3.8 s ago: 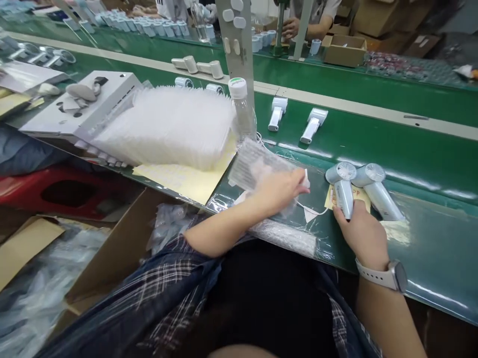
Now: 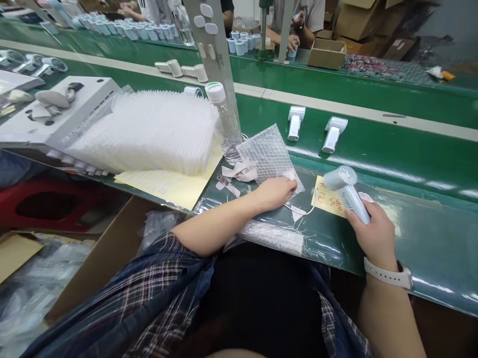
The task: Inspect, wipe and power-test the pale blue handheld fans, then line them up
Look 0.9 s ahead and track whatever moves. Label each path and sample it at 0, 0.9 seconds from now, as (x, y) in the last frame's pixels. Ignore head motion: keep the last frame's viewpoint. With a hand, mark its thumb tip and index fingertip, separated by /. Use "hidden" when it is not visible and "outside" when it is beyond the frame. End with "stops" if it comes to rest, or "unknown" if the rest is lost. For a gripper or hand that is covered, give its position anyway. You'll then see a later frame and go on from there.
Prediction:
pale blue handheld fan: (348, 192) (317, 193)
clear bubble wrap bag: (269, 157) (284, 161)
left hand: (289, 193)/(293, 195) (304, 195)/(319, 184)
right hand: (344, 209)/(348, 203) (315, 203)/(315, 210)

